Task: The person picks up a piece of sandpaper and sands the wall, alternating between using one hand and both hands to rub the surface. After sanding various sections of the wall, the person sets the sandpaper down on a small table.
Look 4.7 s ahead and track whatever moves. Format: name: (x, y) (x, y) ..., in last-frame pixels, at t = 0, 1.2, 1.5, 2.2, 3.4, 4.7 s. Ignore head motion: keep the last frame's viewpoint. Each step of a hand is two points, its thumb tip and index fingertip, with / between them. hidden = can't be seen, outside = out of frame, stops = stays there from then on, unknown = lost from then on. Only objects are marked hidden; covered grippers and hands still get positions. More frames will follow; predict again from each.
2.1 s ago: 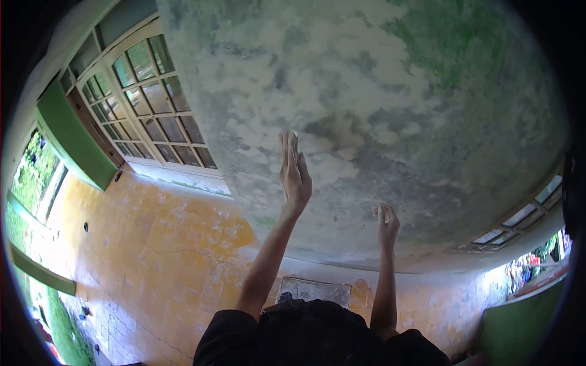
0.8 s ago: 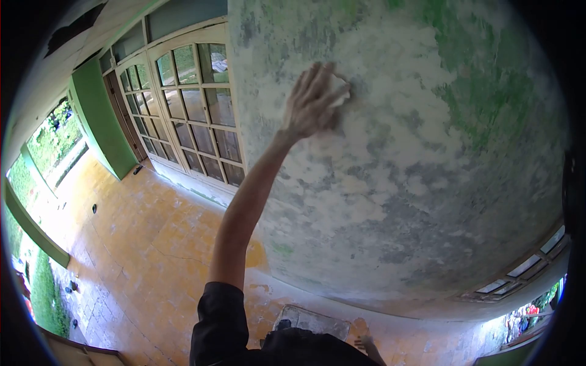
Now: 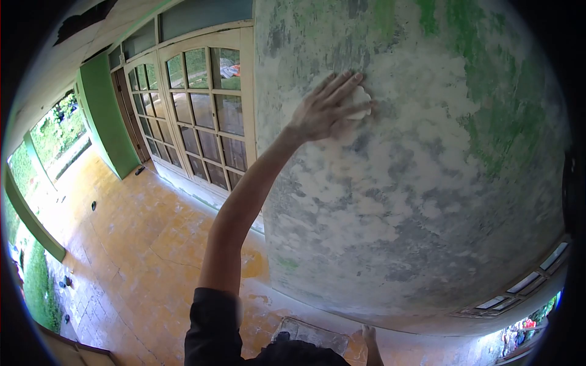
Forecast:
dusty white sandpaper piece: (357, 102) (346, 48) (285, 28) (368, 34) (293, 44) (379, 49)
left hand: (352, 108)/(362, 84) (348, 62)/(347, 33) (314, 41)/(305, 19) (367, 58)/(385, 43) (320, 50)/(305, 29) (375, 57)/(360, 24)
right hand: (362, 324)/(360, 328) (355, 307)/(355, 309) (356, 309)/(356, 311) (362, 312)/(362, 313) (469, 165)/(490, 152) (475, 155)/(495, 142)

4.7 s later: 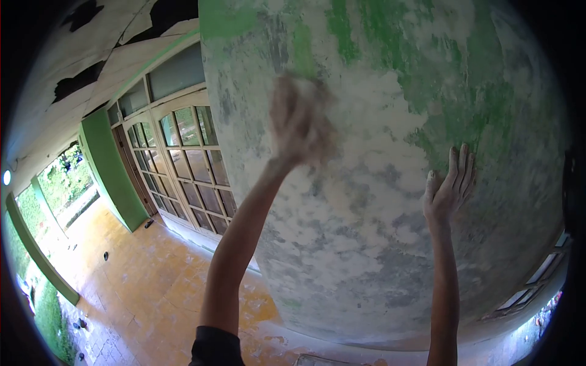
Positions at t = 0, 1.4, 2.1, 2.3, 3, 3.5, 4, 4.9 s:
dusty white sandpaper piece: (309, 95) (234, 91) (255, 84) (281, 82) (253, 92) (235, 104) (237, 88) (306, 104)
left hand: (307, 105)/(286, 77) (264, 85)/(242, 72) (262, 90)/(248, 72) (289, 102)/(290, 73) (279, 103)/(262, 76) (258, 103)/(231, 89) (263, 91)/(244, 71) (297, 112)/(297, 85)
right hand: (435, 170)/(455, 147) (434, 170)/(453, 149) (432, 171)/(453, 149) (442, 170)/(468, 151) (453, 167)/(480, 155) (470, 129)/(492, 111) (478, 138)/(504, 129) (462, 150)/(472, 123)

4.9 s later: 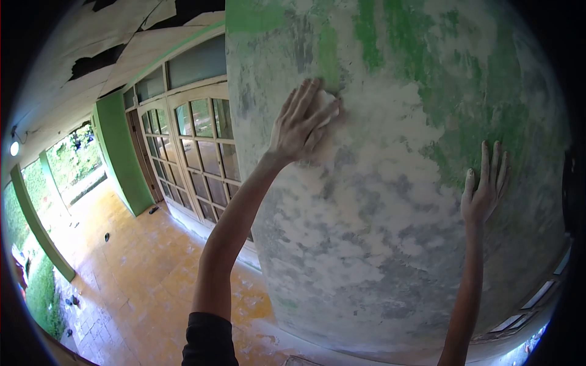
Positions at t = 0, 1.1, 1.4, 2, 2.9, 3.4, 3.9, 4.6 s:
dusty white sandpaper piece: (326, 106) (260, 167) (309, 184) (238, 132) (251, 137) (257, 137) (255, 134) (305, 151)
left hand: (316, 113)/(319, 87) (272, 171)/(256, 157) (309, 195)/(305, 169) (271, 135)/(252, 123) (260, 143)/(243, 129) (262, 144)/(246, 135) (268, 141)/(255, 133) (305, 162)/(306, 140)

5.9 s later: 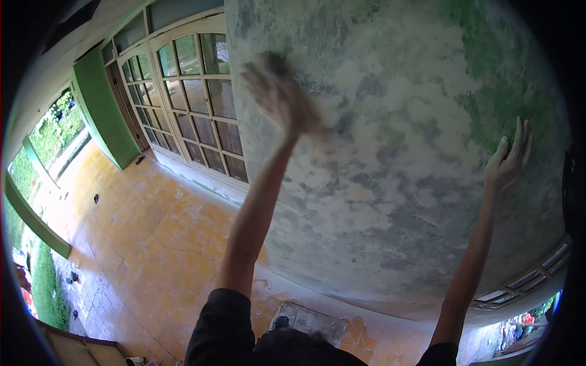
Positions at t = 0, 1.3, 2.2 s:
dusty white sandpaper piece: (272, 66) (231, 58) (306, 77)
left hand: (291, 76)/(261, 58) (249, 60)/(226, 54) (304, 92)/(304, 69)

